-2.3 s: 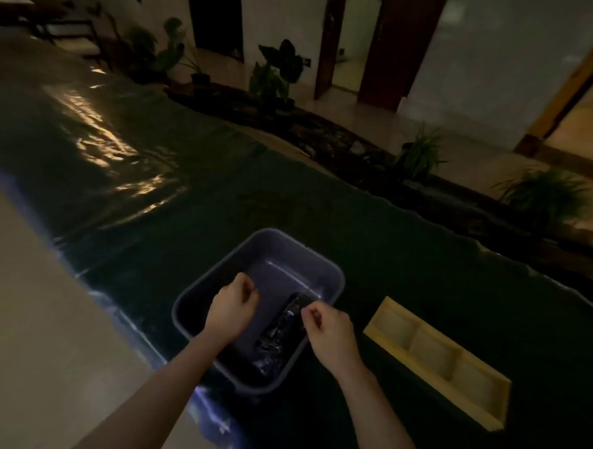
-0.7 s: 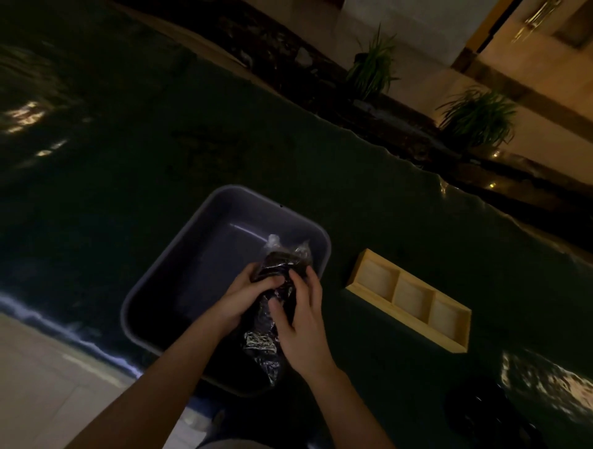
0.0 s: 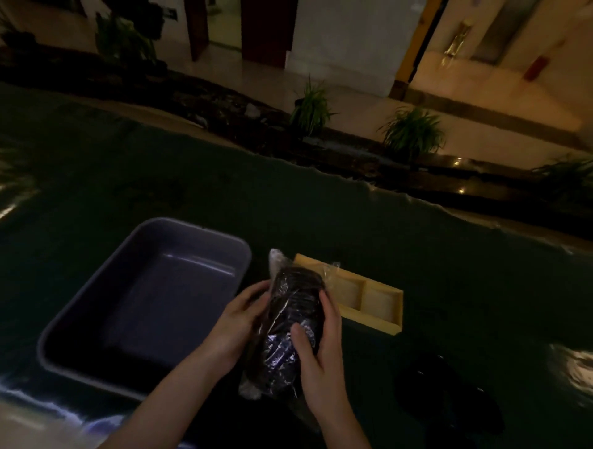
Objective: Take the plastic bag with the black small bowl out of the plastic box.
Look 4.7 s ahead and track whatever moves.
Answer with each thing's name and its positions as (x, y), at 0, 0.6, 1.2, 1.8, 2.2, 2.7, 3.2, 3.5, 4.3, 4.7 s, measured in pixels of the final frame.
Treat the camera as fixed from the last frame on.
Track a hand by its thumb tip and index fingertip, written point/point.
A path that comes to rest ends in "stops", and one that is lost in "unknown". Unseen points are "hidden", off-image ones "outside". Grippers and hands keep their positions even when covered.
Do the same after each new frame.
clear plastic bag: (287, 331) (393, 387) (378, 330) (362, 314) (362, 323) (371, 336) (365, 330) (364, 334) (368, 324) (353, 326)
stack of small black bowls: (289, 329) (409, 388) (387, 333) (363, 314) (359, 324) (365, 334) (349, 327) (346, 326) (349, 318) (340, 319)
left hand: (273, 291)/(277, 283) (404, 346)/(393, 349) (375, 313)/(356, 294) (378, 315)/(344, 279) (370, 309)/(342, 283) (377, 323)/(341, 289) (361, 318)/(320, 281) (357, 318)/(317, 282) (351, 305)/(323, 283) (337, 307)/(311, 287)
right hand: (289, 322)/(322, 287) (430, 377)/(432, 353) (380, 351)/(391, 317) (361, 333)/(370, 313) (379, 330)/(371, 331) (395, 340)/(406, 330) (400, 337)/(401, 341) (401, 336)/(408, 329) (418, 328)/(405, 323) (393, 324)/(395, 319)

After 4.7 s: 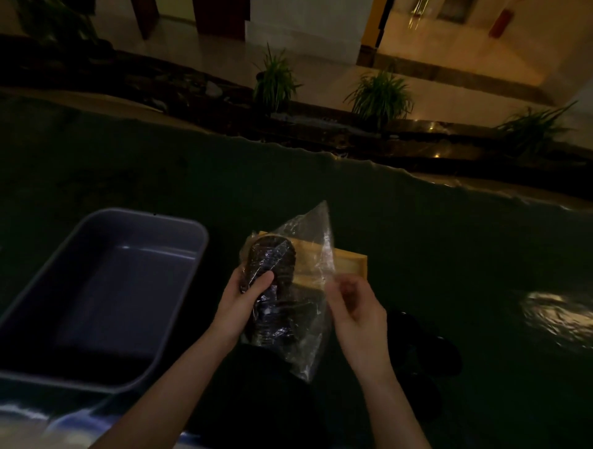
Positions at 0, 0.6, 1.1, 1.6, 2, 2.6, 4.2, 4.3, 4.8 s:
clear plastic bag: (293, 292) (299, 300) (307, 349) (302, 350) (302, 335) (298, 343) (310, 352) (312, 356) (321, 365)
stack of small black bowls: (272, 285) (270, 296) (281, 308) (292, 320) (301, 331) (301, 331) (289, 343) (293, 342) (295, 340)
left hand: (275, 275)/(258, 260) (275, 280)/(260, 264) (310, 321)/(313, 313) (298, 321)/(302, 320) (246, 311)/(262, 312) (279, 352)/(282, 309) (261, 328)/(267, 325) (262, 335)/(268, 334) (276, 318)/(277, 328)
right hand: (326, 283)/(330, 278) (340, 286)/(329, 287) (312, 311)/(305, 307) (317, 323)/(313, 321) (353, 328)/(356, 314) (323, 339)/(320, 330) (285, 363)/(289, 325) (282, 369)/(288, 324) (284, 362)/(294, 321)

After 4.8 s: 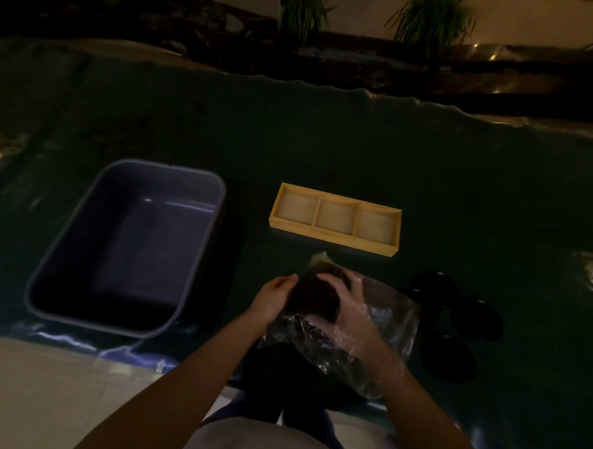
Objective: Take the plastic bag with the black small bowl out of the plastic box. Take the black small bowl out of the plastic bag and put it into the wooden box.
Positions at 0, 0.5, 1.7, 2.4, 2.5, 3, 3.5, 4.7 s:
clear plastic bag: (343, 324) (328, 310) (292, 281) (296, 310) stops
stack of small black bowls: (315, 298) (317, 295) (388, 286) (300, 304) (299, 300) (294, 265) (307, 271) (240, 262)
left hand: (297, 274)/(299, 283) (277, 264)/(286, 272) (246, 266)/(236, 255) (299, 245)/(317, 274) (299, 247)/(316, 273) (270, 223)/(266, 221) (299, 272)/(284, 228) (265, 300)/(250, 225)
right hand: (304, 318)/(315, 278) (306, 317)/(319, 273) (367, 307)/(405, 266) (292, 332)/(321, 258) (290, 329)/(320, 255) (302, 298)/(328, 252) (316, 303)/(349, 256) (258, 280)/(290, 243)

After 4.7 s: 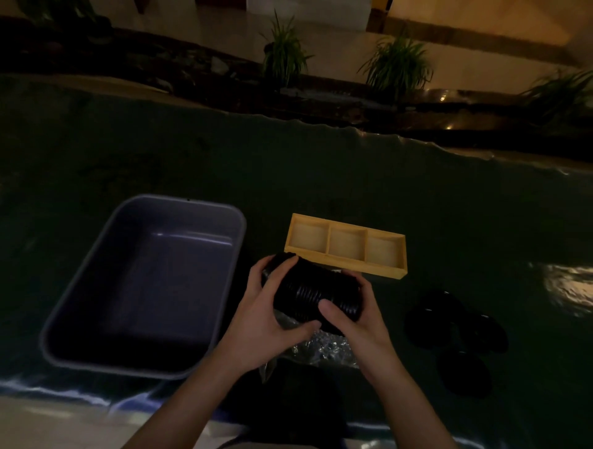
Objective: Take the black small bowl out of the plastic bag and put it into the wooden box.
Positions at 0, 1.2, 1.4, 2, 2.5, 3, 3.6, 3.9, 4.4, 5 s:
stack of small black bowls: (306, 292) (285, 260) (284, 266) (275, 268) (323, 248) (338, 256) (338, 256) (340, 253) (330, 242) (307, 250)
stack of small black bowls: hidden (335, 235) (308, 230) (302, 232) (309, 232) stops
stack of small black bowls: hidden hidden hidden hidden hidden (371, 260) (376, 262) (376, 262) (375, 250) (344, 239)
left hand: (318, 327)/(298, 256) (301, 267)/(273, 237) (299, 269)/(270, 242) (291, 269)/(258, 242) (351, 274)/(310, 219) (367, 286)/(339, 229) (364, 277)/(341, 228) (362, 269)/(336, 225) (345, 256)/(332, 214) (327, 251)/(298, 224)
right hand: (317, 308)/(335, 271) (320, 240)/(337, 215) (299, 242)/(314, 207) (292, 234)/(309, 209) (324, 258)/(332, 227) (353, 270)/(363, 239) (363, 270)/(367, 242) (365, 267)/(367, 240) (368, 243)/(369, 232) (327, 242)/(341, 220)

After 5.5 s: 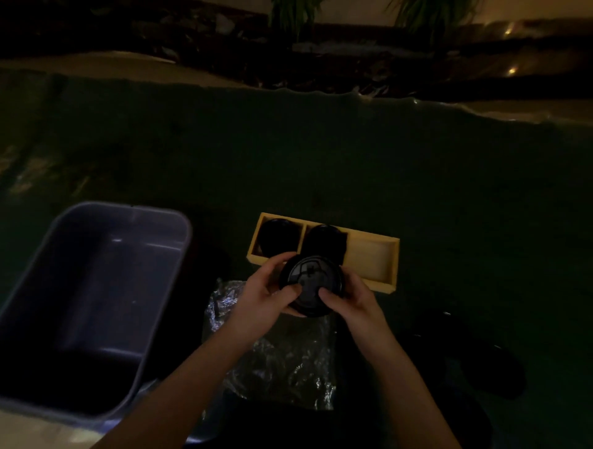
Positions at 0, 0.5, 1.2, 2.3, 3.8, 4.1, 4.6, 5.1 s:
stack of small black bowls: (311, 283) (382, 257) (374, 259) stops
small black bowl: hidden hidden hidden (422, 362) (436, 344) (415, 337) (378, 324) (361, 319)
small black bowl: hidden hidden (465, 417) (471, 429) (486, 374) (481, 372) (394, 334) (364, 318)
small black bowl: hidden hidden (445, 331) (445, 331) (438, 335) (411, 338) (376, 325) (360, 320)
small black bowl: (496, 371) (496, 371) (496, 371) (496, 371) (485, 368) (471, 369) (393, 335) (363, 319)
left hand: (296, 286)/(296, 256) (325, 301)/(329, 290) (338, 336)/(344, 324) (417, 351)/(408, 329) (438, 338)/(426, 318) (410, 327)/(404, 329) (373, 302)/(376, 312) (361, 310)/(359, 294)
right hand: (316, 290)/(324, 266) (387, 259)/(399, 259) (391, 308)/(400, 304) outside (499, 384)/(513, 384) (486, 385)/(494, 376) (408, 333)/(417, 327) (378, 315)/(387, 312)

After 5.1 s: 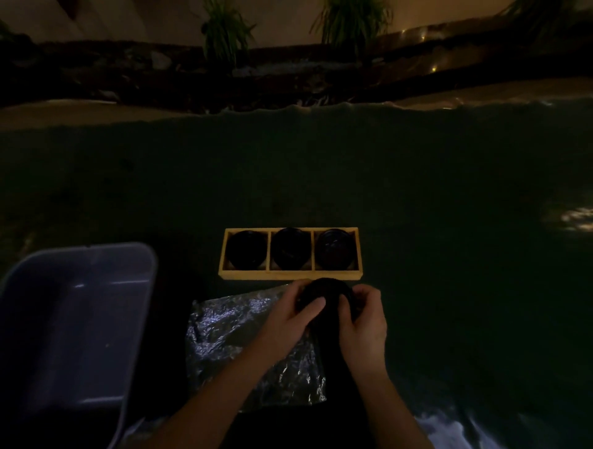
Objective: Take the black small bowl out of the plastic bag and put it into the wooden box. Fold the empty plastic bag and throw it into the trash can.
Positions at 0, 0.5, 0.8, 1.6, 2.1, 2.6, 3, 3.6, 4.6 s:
clear plastic bag: (250, 343) (250, 343) (250, 343) (259, 350) (265, 350) (259, 367) (262, 354) (270, 319) (298, 295)
small black bowl: (327, 303) (333, 264) (339, 244) (335, 243) (335, 243) (335, 243) hidden hidden hidden
small black bowl: (329, 301) (334, 262) (339, 242) (335, 242) (335, 242) (335, 242) hidden hidden hidden
small black bowl: (327, 305) (333, 266) (339, 245) (336, 245) (336, 245) (336, 245) hidden hidden hidden
small black bowl: (329, 303) (334, 265) (339, 244) (336, 244) (336, 244) (336, 244) hidden hidden hidden
left hand: (324, 294)/(321, 280) (312, 274)/(305, 259) (281, 285)/(283, 277) (199, 349)/(179, 337) (204, 359)/(208, 359) (184, 349)/(188, 363) (142, 330)/(157, 341) (109, 335)/(135, 318) (129, 322)/(93, 245)
right hand: (343, 297)/(349, 291) (341, 260)/(352, 255) (346, 245)/(357, 240) (330, 292)/(345, 287) (297, 346)/(309, 342) (305, 357)/(307, 345) (335, 356)/(326, 342) (389, 311)/(365, 303) (425, 270)/(474, 177)

